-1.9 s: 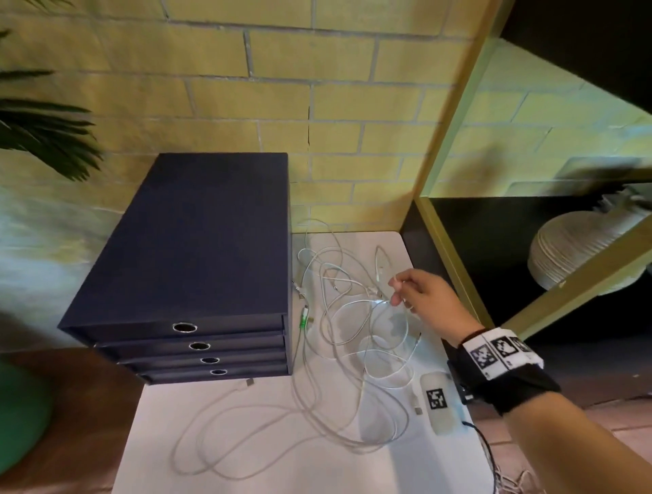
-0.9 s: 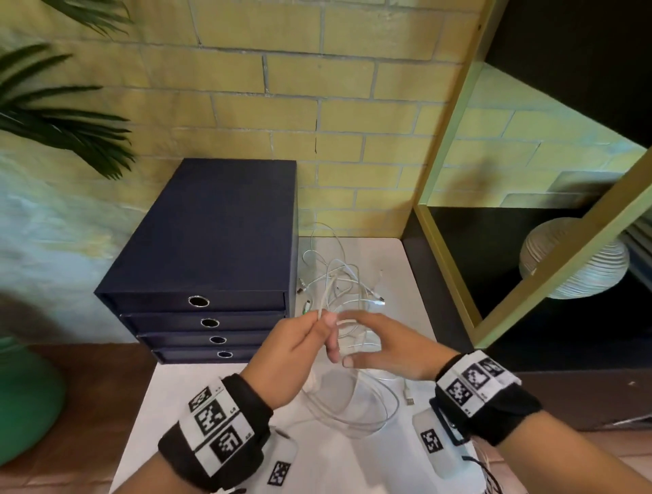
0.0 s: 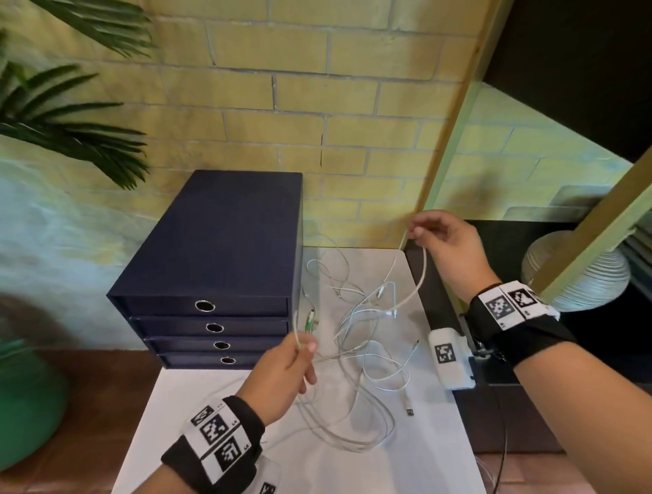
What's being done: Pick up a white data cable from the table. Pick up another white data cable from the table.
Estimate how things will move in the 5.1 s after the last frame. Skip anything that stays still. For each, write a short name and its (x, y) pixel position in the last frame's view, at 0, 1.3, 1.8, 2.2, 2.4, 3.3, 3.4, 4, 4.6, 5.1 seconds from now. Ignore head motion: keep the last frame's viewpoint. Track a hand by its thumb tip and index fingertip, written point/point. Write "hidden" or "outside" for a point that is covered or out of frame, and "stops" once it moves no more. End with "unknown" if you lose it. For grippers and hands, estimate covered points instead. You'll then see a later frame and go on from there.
white data cable: (407, 297) (339, 363) (341, 351) (315, 345) (316, 346) (323, 288) (322, 284) (330, 360) (328, 360) (317, 376)
left hand: (312, 340)/(318, 353) (312, 314)/(327, 304) (315, 309)/(333, 303) (266, 260)/(285, 254) (264, 262)/(280, 250) (254, 265)/(260, 261) (247, 264)/(255, 260) (269, 289)/(278, 286) (268, 295)/(278, 291) (270, 297)/(280, 292)
right hand: (416, 230)/(411, 222) (369, 386)/(363, 385) (368, 363)/(368, 368) (413, 353)/(404, 360) (368, 366)/(356, 337) (402, 194)/(391, 192) (411, 195)/(401, 190) (389, 360)/(386, 364) (393, 349)/(382, 356) (397, 405)/(409, 387)

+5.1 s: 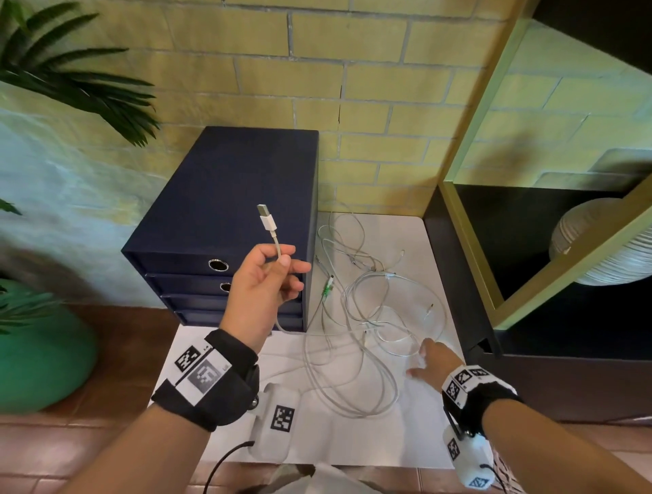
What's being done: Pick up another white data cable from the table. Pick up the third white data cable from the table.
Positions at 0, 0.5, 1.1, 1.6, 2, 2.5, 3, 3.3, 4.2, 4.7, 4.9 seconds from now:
white data cable: (331, 338) (326, 340) (327, 333) (344, 298) (319, 308) (292, 321) (304, 330) (291, 322) (290, 326) (279, 336) (281, 336)
white data cable: (392, 341) (399, 334) (392, 276) (367, 276) (337, 295) (344, 305) (352, 249) (345, 249) (310, 306) (303, 315) (304, 313)
white data cable: hidden hidden hidden hidden hidden hidden hidden (360, 425) (360, 425) (355, 412) (356, 399)
left hand: (285, 257)/(294, 252) (286, 263)/(297, 258) (298, 242)/(305, 234) (350, 249)/(370, 256) (321, 231)/(342, 246) (240, 198)/(274, 221) (256, 216)/(276, 238) (246, 211)/(265, 233) (241, 224)/(265, 237) (248, 242)/(272, 252) (248, 242)/(271, 250)
right hand: (408, 370)/(421, 353) (432, 320)/(435, 320) (411, 213)/(417, 204) (365, 223)/(373, 205) (344, 306)/(339, 279) (410, 314)/(406, 325) (438, 169)/(427, 169) (426, 179)/(414, 174) (391, 333)/(387, 311) (376, 364)/(381, 362) (380, 336)/(384, 349)

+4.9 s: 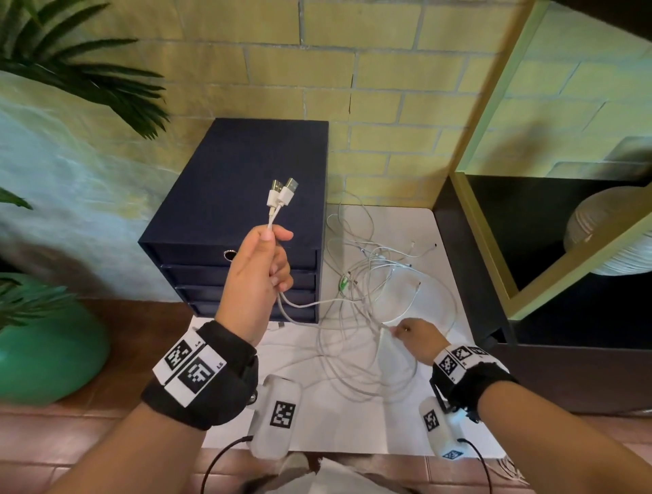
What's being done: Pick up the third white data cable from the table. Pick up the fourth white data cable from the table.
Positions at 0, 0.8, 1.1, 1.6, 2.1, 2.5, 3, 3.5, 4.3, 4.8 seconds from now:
white data cable: (301, 324) (310, 311) (309, 310) (304, 318) (305, 324) (308, 323) (334, 316) (321, 326) (293, 315) (293, 296)
white data cable: (372, 387) (401, 377) (405, 385) (408, 393) (416, 394) (423, 343) (403, 295) (369, 249) (370, 182) (338, 188)
left hand: (266, 231)/(290, 239) (261, 216)/(286, 222) (256, 214)/(280, 221) (258, 223)/(283, 229) (261, 229)/(286, 234) (269, 232)/(291, 239) (359, 258)/(355, 260) (329, 227)/(329, 249) (279, 214)/(290, 230) (255, 195)/(265, 216)
right hand: (392, 327)/(397, 340) (437, 294)/(433, 298) (440, 305)/(439, 307) (444, 357)/(422, 347) (451, 387)/(435, 367) (424, 301)/(419, 301) (370, 259)/(365, 254) (389, 288)/(387, 288) (423, 191)/(416, 182) (420, 242)/(415, 239)

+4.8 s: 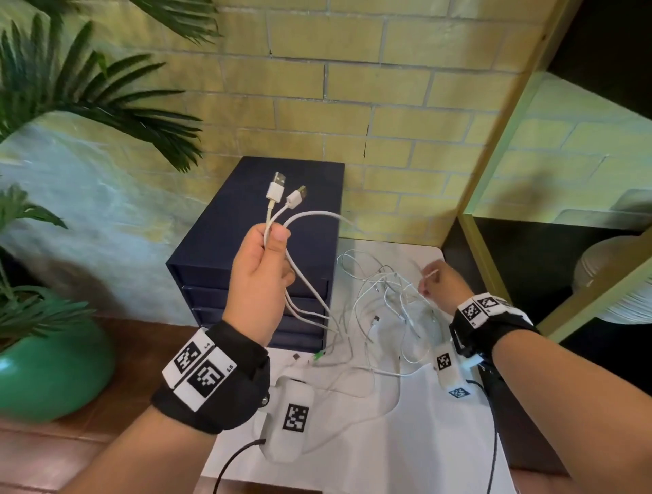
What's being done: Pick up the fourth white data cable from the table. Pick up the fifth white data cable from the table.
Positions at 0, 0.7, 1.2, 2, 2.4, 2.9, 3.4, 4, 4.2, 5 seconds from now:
white data cable: (306, 321) (318, 330) (353, 328) (361, 345) (364, 339) (364, 345) (358, 359) (357, 334) (346, 329) (320, 328)
white data cable: (351, 224) (392, 176) (416, 278) (418, 269) (397, 308) (397, 307) (387, 315) (372, 323) (371, 317) (375, 206)
left hand: (279, 227)/(286, 246) (306, 241)/(312, 256) (348, 247)/(350, 262) (358, 310)/(345, 326) (371, 273)/(373, 290) (377, 292)/(391, 291) (380, 291)/(403, 321) (356, 259)/(372, 267) (340, 248)/(356, 257) (297, 232)/(314, 239)
right hand: (428, 279)/(423, 275) (453, 248)/(449, 224) (448, 267)/(444, 260) (432, 279)/(430, 296) (396, 332)/(395, 332) (425, 259)/(407, 261) (395, 265)/(374, 259) (367, 334)/(370, 338) (378, 324)/(391, 339) (449, 175)/(444, 179)

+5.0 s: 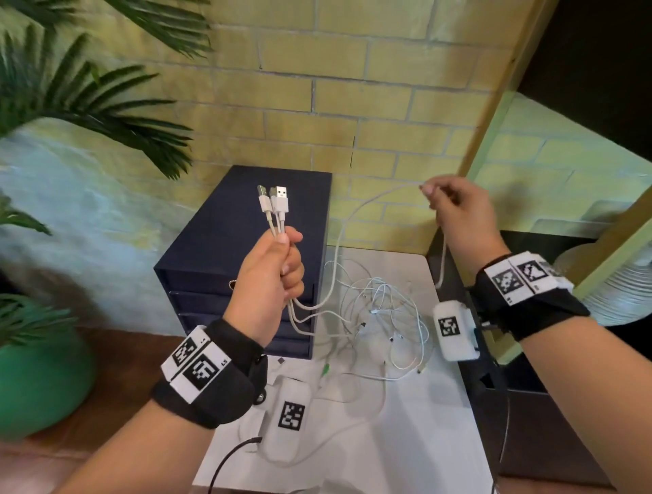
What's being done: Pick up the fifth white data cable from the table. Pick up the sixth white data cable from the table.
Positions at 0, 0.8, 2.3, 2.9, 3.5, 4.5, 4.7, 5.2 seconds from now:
white data cable: (304, 328) (300, 319) (346, 279) (337, 312) (302, 346) (285, 329) (287, 327) (301, 331)
white data cable: (357, 212) (331, 309) hidden hidden hidden hidden hidden hidden
white data cable: (357, 418) (357, 418) (357, 418) (357, 418) (357, 418) (308, 340) (290, 321) (299, 335)
left hand: (282, 236)/(299, 243) (274, 232)/(291, 238) (281, 223)/(298, 230) (282, 246)/(299, 251) (273, 267)/(288, 276) (263, 246)/(281, 255) (271, 245)/(289, 255) (305, 250)/(326, 256)
right hand: (426, 185)/(421, 188) (401, 307)/(397, 308) (426, 159)/(428, 153) (396, 304)/(399, 289) (355, 399)/(353, 374) (383, 289)/(376, 292) (390, 251)/(379, 243) (325, 295)/(318, 295)

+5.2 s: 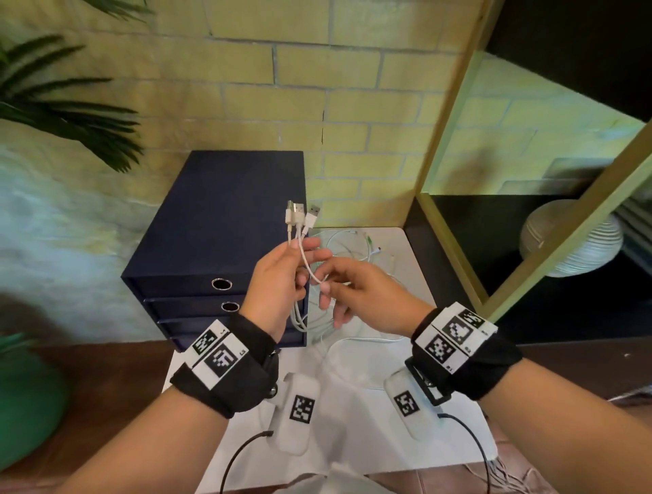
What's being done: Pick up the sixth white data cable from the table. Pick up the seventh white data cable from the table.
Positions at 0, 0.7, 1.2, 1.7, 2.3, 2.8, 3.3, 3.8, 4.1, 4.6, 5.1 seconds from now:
white data cable: (303, 324) (321, 318) (298, 330) (315, 341) (308, 338) (305, 345) (294, 339) (274, 370) (263, 375) (273, 368) (298, 376)
white data cable: (331, 341) (364, 357) (364, 319) (459, 279) (412, 287) (390, 330) (345, 346) hidden hidden hidden hidden
white data cable: hidden hidden (337, 389) (337, 389) (337, 389) (337, 389) (337, 389) (337, 389) (260, 419) (292, 366) (324, 261)
left hand: (295, 238)/(319, 241) (299, 238)/(317, 259) (234, 218)/(237, 266) (276, 234)/(271, 271) (257, 236)/(269, 269) (248, 234)/(259, 269) (231, 240)/(250, 273) (231, 278)/(245, 307) (234, 291)/(246, 321) (239, 289)/(248, 311) (278, 300)/(292, 313)
right hand: (322, 283)/(315, 284) (323, 302)/(340, 318) (395, 300)/(392, 308) (420, 164)/(410, 155) (386, 210)/(371, 212) (368, 255)/(354, 257) (372, 307)/(375, 295) (310, 432)/(282, 413) (297, 449)/(298, 437) (335, 376)/(322, 391) (347, 276)/(340, 278)

